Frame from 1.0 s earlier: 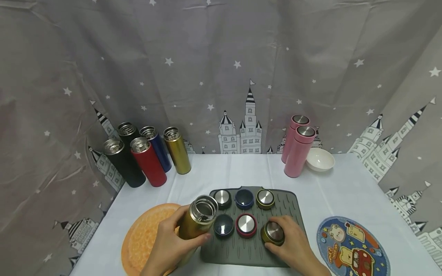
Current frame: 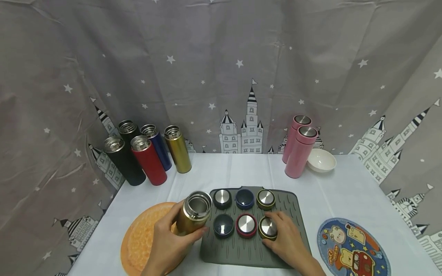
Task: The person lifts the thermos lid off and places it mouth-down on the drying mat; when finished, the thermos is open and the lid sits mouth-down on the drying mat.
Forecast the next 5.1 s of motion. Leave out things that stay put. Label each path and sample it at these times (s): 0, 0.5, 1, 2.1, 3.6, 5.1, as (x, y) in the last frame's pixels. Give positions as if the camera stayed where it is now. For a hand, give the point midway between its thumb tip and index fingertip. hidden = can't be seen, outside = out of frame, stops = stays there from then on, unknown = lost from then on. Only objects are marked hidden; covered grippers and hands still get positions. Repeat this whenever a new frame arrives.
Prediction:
gold thermos body: (190, 219) (184, 210) (181, 201) (176, 169) (172, 161) (171, 161)
left hand: (192, 211) (185, 202) (179, 192) (165, 163) (160, 152) (159, 158)
right hand: (255, 226) (264, 230) (275, 244) (277, 255) stops

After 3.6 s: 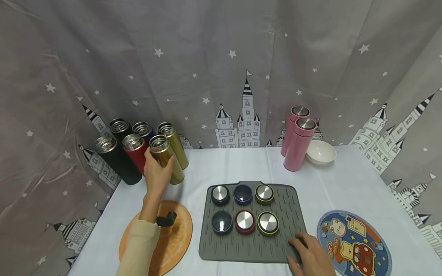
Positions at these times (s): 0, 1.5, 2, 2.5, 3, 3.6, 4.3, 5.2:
left hand: (154, 151) (153, 157) (162, 166) (196, 152) (223, 147) (257, 144) (283, 144) (291, 137)

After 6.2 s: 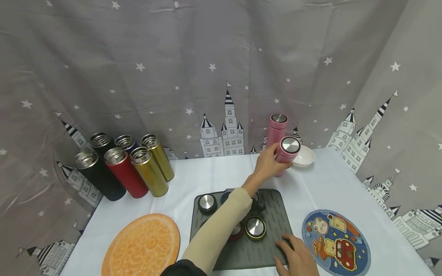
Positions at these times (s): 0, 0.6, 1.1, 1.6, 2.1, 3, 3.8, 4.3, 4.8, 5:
pink thermos body: (283, 161) (283, 175) (284, 175) (272, 184) (256, 196) (236, 243) (223, 247) (223, 249) (225, 252) (226, 248)
pink thermos lid: (289, 147) (291, 164) (277, 156) (266, 154) (269, 181) (276, 251) (269, 253) (270, 256) (273, 258) (274, 253)
left hand: (279, 154) (282, 169) (275, 164) (265, 167) (260, 191) (252, 243) (243, 247) (247, 253) (250, 253) (251, 253)
right hand: (265, 250) (264, 250) (264, 251) (265, 250) (265, 251) (267, 250) (256, 241) (254, 247) (257, 247) (254, 242)

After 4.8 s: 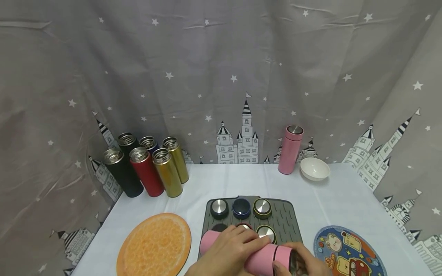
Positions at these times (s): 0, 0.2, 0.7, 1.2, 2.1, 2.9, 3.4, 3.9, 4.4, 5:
pink thermos lid: (285, 262) (286, 257) (285, 258) (284, 256) (284, 261) (278, 256) (280, 256) (276, 256) (279, 256) (275, 256)
left hand: (262, 257) (263, 256) (262, 254) (259, 252) (262, 260) (256, 256) (254, 253) (251, 253) stops

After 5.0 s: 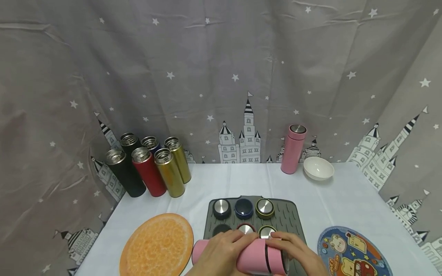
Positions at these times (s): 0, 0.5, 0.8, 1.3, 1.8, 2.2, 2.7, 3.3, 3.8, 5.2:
pink thermos body: (232, 255) (235, 258) (235, 257) (234, 259) (238, 264) (241, 268) (241, 272) (234, 267) (216, 244) (201, 233)
pink thermos lid: (277, 258) (281, 259) (283, 259) (279, 258) (279, 261) (281, 263) (280, 268) (293, 248) (300, 227) (286, 208)
left hand: (252, 254) (254, 257) (254, 257) (253, 258) (254, 264) (255, 271) outside (242, 270) (219, 246) (204, 232)
right hand: (258, 254) (264, 246) (262, 249) (259, 256) (260, 265) (266, 258) (270, 268) (278, 245) (286, 222) (276, 206)

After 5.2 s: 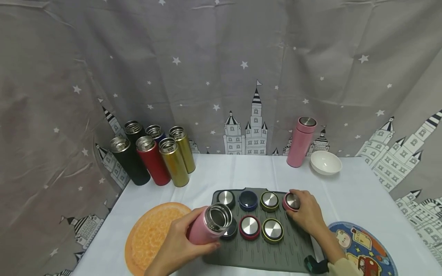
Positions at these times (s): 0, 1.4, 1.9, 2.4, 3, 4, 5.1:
pink thermos body: (207, 226) (195, 200) (194, 182) (200, 162) (202, 151) stops
left hand: (209, 225) (196, 196) (189, 180) (189, 156) (192, 145) (193, 142) (193, 152)
right hand: (281, 200) (287, 234) (283, 249) stops

